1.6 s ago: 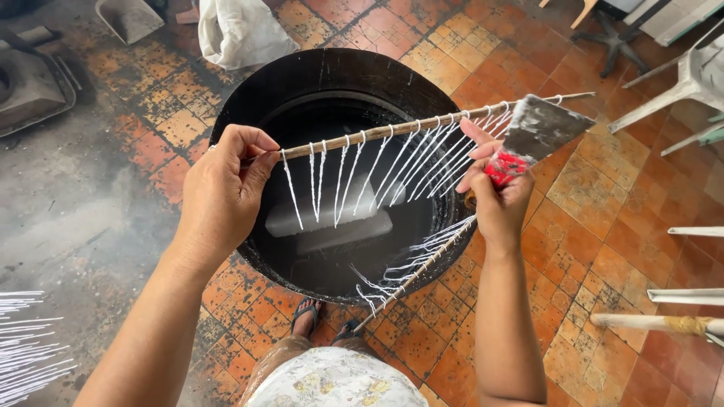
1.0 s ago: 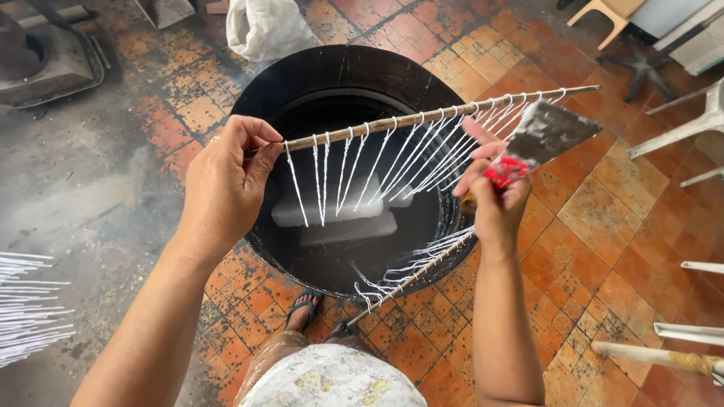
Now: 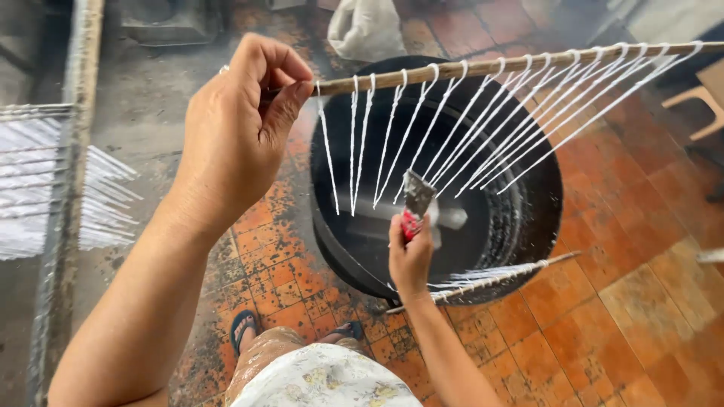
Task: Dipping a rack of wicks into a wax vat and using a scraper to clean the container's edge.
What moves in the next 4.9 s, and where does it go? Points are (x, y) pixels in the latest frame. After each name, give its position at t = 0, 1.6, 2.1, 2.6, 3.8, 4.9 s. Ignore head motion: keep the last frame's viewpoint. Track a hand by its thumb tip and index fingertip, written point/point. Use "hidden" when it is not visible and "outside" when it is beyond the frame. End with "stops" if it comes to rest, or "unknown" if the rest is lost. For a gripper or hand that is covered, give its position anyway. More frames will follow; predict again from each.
wooden rod with hanging wicks: (486, 68) hidden outside outside outside outside
metal scraper with red and wooden handle: (414, 215) (95, 280) outside outside (72, 212) (239, 263)
right hand: (395, 220)/(397, 221) (87, 286)/(99, 283) outside outside (50, 221)/(63, 219) (218, 270)/(221, 274)

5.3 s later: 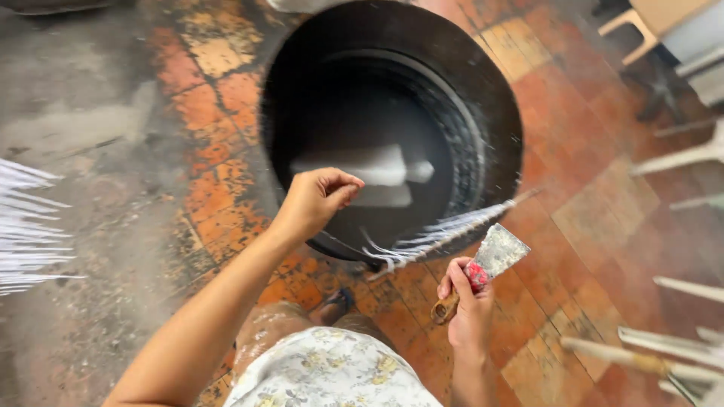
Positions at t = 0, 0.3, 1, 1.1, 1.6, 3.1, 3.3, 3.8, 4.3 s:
wooden rod with hanging wicks: (455, 235) (455, 235) (445, 135) (440, 87) (384, 107) (374, 98) (381, 79) (378, 105) (378, 107)
metal scraper with red and wooden handle: (480, 271) (535, 279) (491, 245) (482, 238) (448, 221) (434, 206) (435, 203) (428, 207) (427, 193)
left hand: (357, 188)/(360, 190) (429, 224)/(431, 217) (445, 132)/(436, 137) (443, 88)/(433, 92) (385, 106)/(376, 105) (377, 93)/(371, 93) (383, 76)/(381, 75) (378, 100)/(376, 100) (376, 101)/(375, 102)
right hand: (451, 264)/(451, 272) (511, 270)/(511, 274) (482, 239)/(477, 233) (480, 231)/(470, 222) (432, 219)/(432, 215) (421, 203)/(420, 202) (421, 200)/(420, 199) (415, 206)/(414, 205) (414, 192)/(412, 192)

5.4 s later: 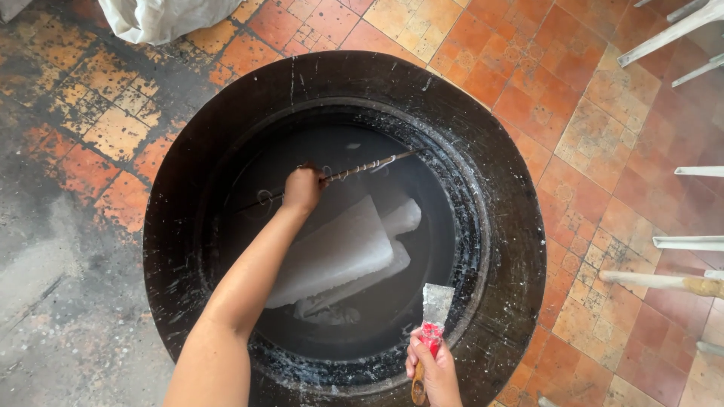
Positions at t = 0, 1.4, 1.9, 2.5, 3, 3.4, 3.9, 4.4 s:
wooden rod with hanging wicks: (328, 179) (326, 176) (329, 176) (330, 176) (329, 177) (328, 178) (358, 177) (396, 297)
metal scraper with red and wooden handle: (431, 333) (426, 328) (425, 329) (426, 330) (425, 327) (425, 325) (478, 200) (537, 269)
left hand: (325, 182)/(323, 182) (320, 180)/(318, 178) (323, 181)/(322, 178) (323, 180)/(321, 179) (322, 182)/(320, 180) (322, 182)/(318, 184) (337, 180)/(339, 174) (379, 330)/(377, 307)
right hand: (413, 341)/(412, 336) (407, 337)/(406, 334) (407, 337)/(406, 334) (408, 337)/(407, 334) (407, 336)/(405, 332) (402, 335)/(404, 330) (453, 212)/(465, 177) (508, 296)/(509, 258)

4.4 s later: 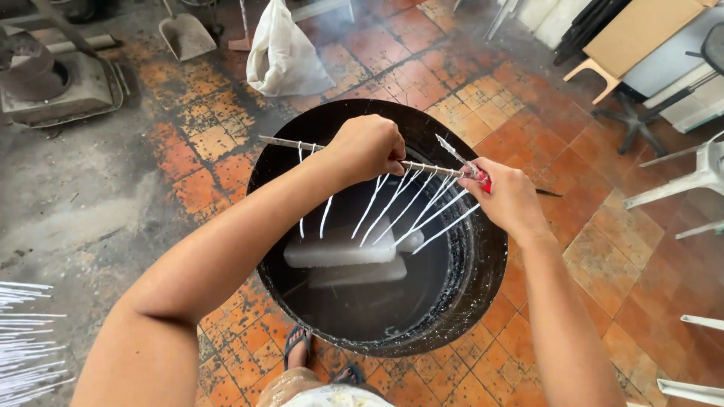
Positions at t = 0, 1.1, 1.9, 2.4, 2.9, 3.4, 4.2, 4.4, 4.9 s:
wooden rod with hanging wicks: (407, 165) (423, 195) (434, 195) (426, 150) (384, 142) (361, 193) (361, 201) stops
metal scraper with red and wooden handle: (477, 173) (506, 203) (522, 205) (491, 156) (446, 230) (424, 288) (416, 285) stops
left hand: (397, 168)/(399, 156) (358, 193)/(357, 181) (363, 173)/(365, 166) (414, 156)/(412, 148) (373, 145)/(369, 142) (353, 195)/(350, 193) (358, 203)/(356, 204) stops
right hand: (462, 184)/(466, 171) (488, 215)/(493, 199) (501, 215)/(508, 198) (475, 168)/(482, 158) (427, 228)/(431, 217) (408, 281)/(408, 277) stops

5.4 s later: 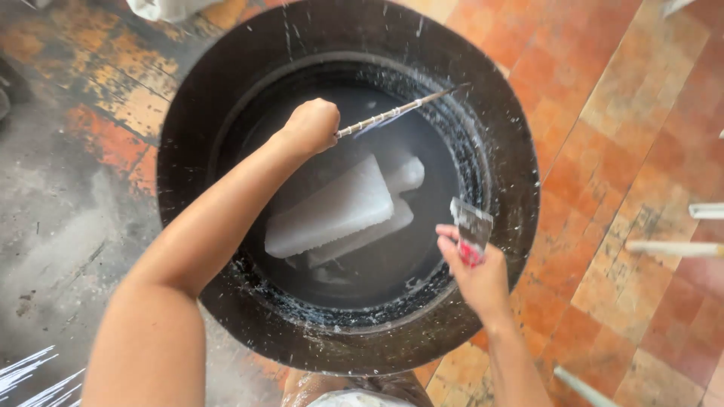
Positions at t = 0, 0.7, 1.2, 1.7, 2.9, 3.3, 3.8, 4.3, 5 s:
wooden rod with hanging wicks: (345, 132) (385, 213) (374, 234) (393, 235) (455, 252) (440, 255) (431, 249) (425, 260) (408, 233)
metal scraper with red and wooden handle: (471, 245) (483, 186) (483, 189) (508, 191) (697, 205) (680, 206) (683, 197) (634, 227) outside
left hand: (332, 138)/(328, 134) (376, 238)/(372, 226) (310, 280)/(300, 258) (293, 292)/(284, 272) (210, 310)/(226, 293) (196, 315)/(215, 299) (189, 311)/(207, 300) (187, 315)/(207, 296) (177, 318)/(200, 301)
right hand: (441, 240)/(439, 230) (471, 199)/(465, 177) (476, 208)/(472, 182) (498, 213)/(495, 181) (649, 214)/(635, 210) (635, 212)/(626, 219) (652, 200)/(636, 195) (593, 239)/(584, 217) (691, 261)/(692, 256)

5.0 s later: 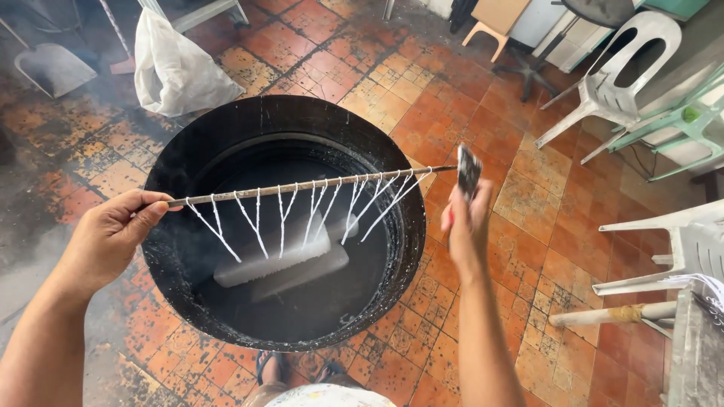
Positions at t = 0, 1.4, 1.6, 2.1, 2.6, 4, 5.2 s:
wooden rod with hanging wicks: (311, 185) (302, 154) (302, 159) (304, 149) (302, 148) (318, 155) (330, 153)
metal scraper with red and wooden handle: (467, 187) (400, 211) (387, 180) (358, 226) (369, 229) (363, 187) (354, 214)
left hand: (162, 206)/(176, 207) (121, 194)/(132, 195) (124, 202)/(134, 203) (112, 196)/(125, 195) (112, 197)/(130, 199) (137, 213)/(150, 211) (152, 213)/(167, 215)
right hand: (446, 191)/(451, 192) (393, 220)/(395, 221) (383, 193)/(386, 195) (357, 234)/(361, 239) (367, 238)/(369, 242) (361, 199)/(363, 201) (352, 225)/(351, 224)

